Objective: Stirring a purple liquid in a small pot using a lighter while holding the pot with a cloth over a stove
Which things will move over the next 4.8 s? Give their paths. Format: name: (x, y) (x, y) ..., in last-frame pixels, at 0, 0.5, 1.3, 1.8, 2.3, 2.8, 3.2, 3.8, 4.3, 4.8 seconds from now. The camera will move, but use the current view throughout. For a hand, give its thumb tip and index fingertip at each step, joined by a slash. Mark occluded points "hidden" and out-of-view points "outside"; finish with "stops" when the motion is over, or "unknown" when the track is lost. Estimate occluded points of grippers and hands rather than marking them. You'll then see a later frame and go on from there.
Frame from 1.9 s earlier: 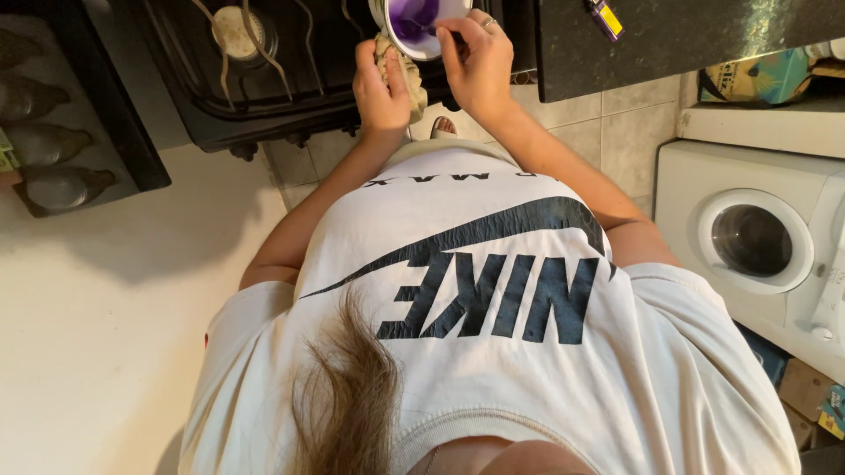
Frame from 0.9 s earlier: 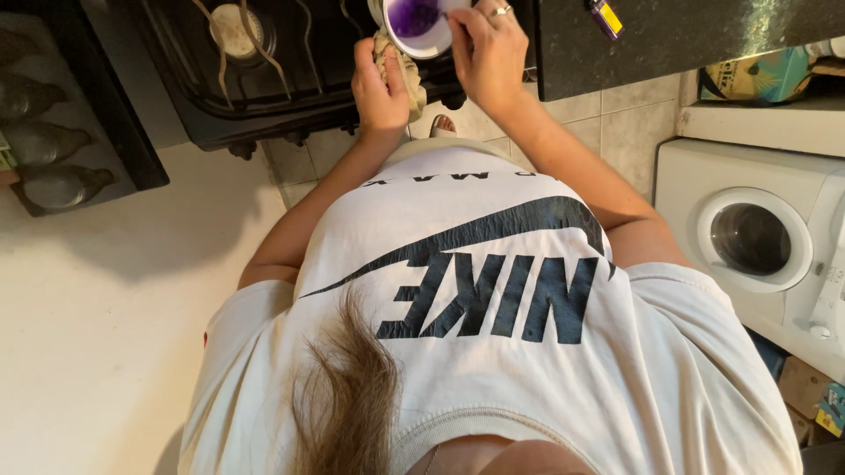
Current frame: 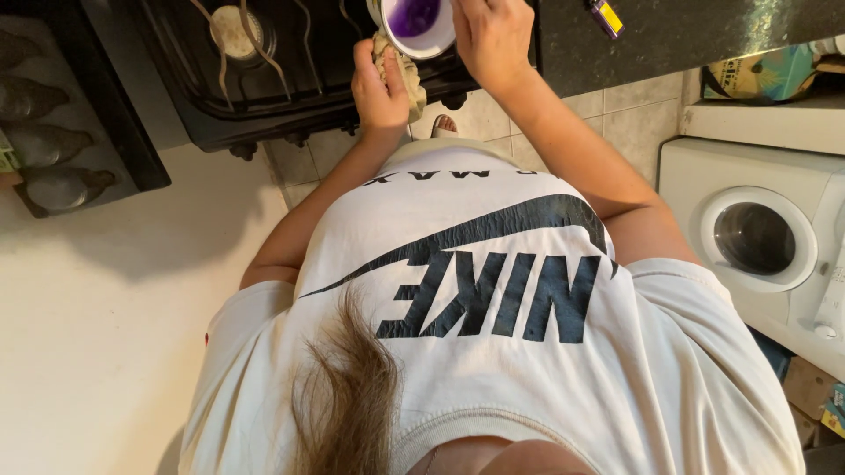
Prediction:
small stirring spoon: (433, 8) (417, 25) (430, 27) (434, 20) (435, 21) (432, 21) (438, 1) (413, 21) (437, 14) (423, 28)
right hand: outside/(468, 8) (437, 26)/(433, 21) (447, 24)/(445, 22) (451, 20)/(450, 17) (450, 22)/(451, 24) (450, 24)/(449, 22) (459, 6)/(456, 5) (435, 23)/(432, 19) (455, 16)/(454, 16) (441, 32)/(441, 27)

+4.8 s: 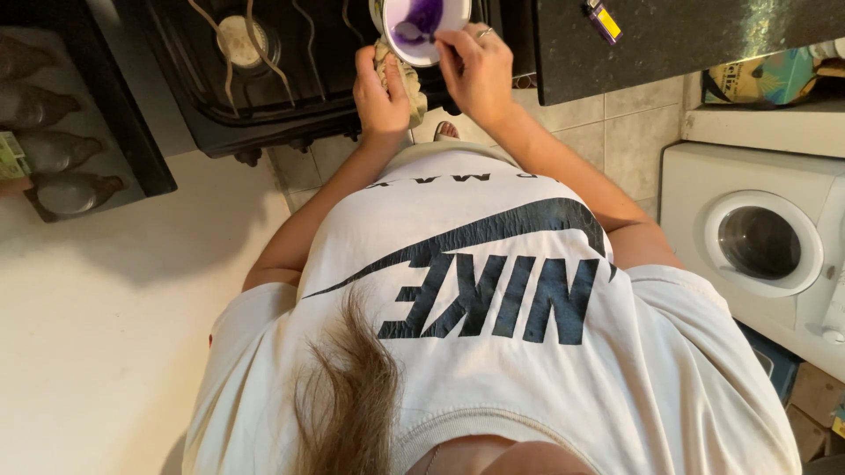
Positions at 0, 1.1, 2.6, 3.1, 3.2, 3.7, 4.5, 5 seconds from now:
small stirring spoon: (421, 36) (436, 18) (428, 32) (435, 25) (436, 14) (423, 38) (432, 26) (430, 20)
right hand: (439, 39)/(439, 34) (451, 26)/(450, 22) (437, 44)/(437, 38) (449, 30)/(448, 29) (455, 15)/(451, 19) (432, 48)/(433, 43) (445, 37)/(446, 38) (453, 18)/(447, 16)

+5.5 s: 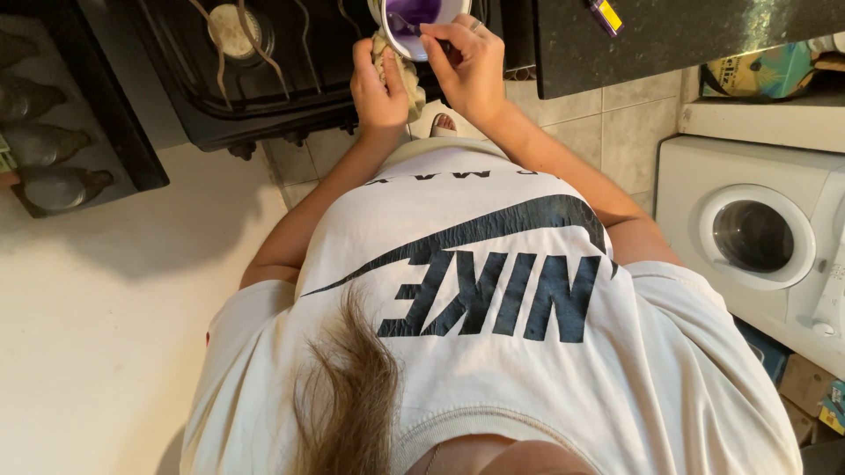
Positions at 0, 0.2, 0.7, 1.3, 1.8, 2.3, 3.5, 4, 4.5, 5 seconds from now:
small stirring spoon: (411, 26) (419, 28) (430, 14) (426, 29) (427, 28) (443, 1) (450, 24) (450, 24) (453, 34) (440, 17)
black stove knob: (446, 100) (446, 100) (446, 100) (446, 100) (446, 100) (446, 100) (463, 105) (459, 98) stops
right hand: (424, 37)/(421, 29) (432, 39)/(431, 37) (446, 21)/(440, 19) (437, 39)/(437, 37) (439, 37)/(441, 37) (464, 10)/(456, 13) (468, 104)/(459, 114) (457, 110)/(468, 116) (468, 40)/(477, 34) (457, 19)/(477, 22)

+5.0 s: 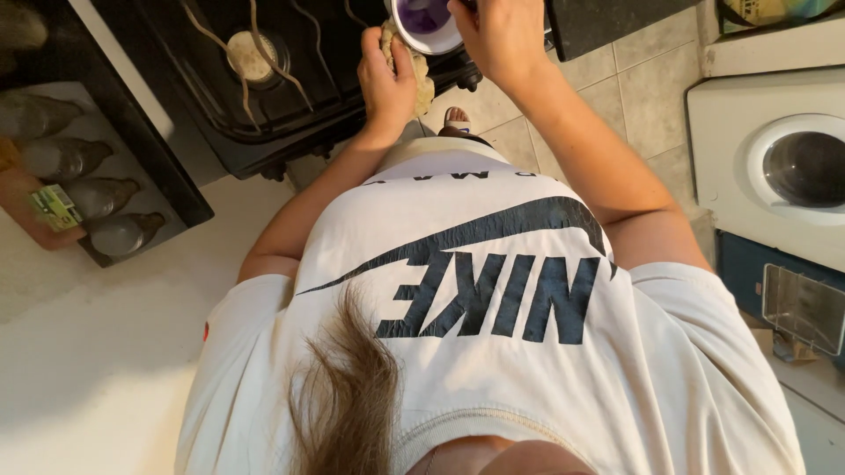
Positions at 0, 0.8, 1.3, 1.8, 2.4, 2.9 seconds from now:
small metal pot with white inner cup: (429, 17) (445, 13) outside outside outside outside
beige cloth: (417, 77) (421, 65) (437, 63) (438, 55) (443, 66) (454, 54)
small stirring spoon: (440, 4) (446, 12) outside outside outside outside
left hand: (395, 43)/(390, 36) (401, 31)/(394, 18) (419, 23)/(410, 8) (399, 25)/(391, 15) (398, 38)/(390, 33) outside/(420, 5)
right hand: (456, 1)/(477, 0) (460, 22)/(455, 18) outside outside outside outside

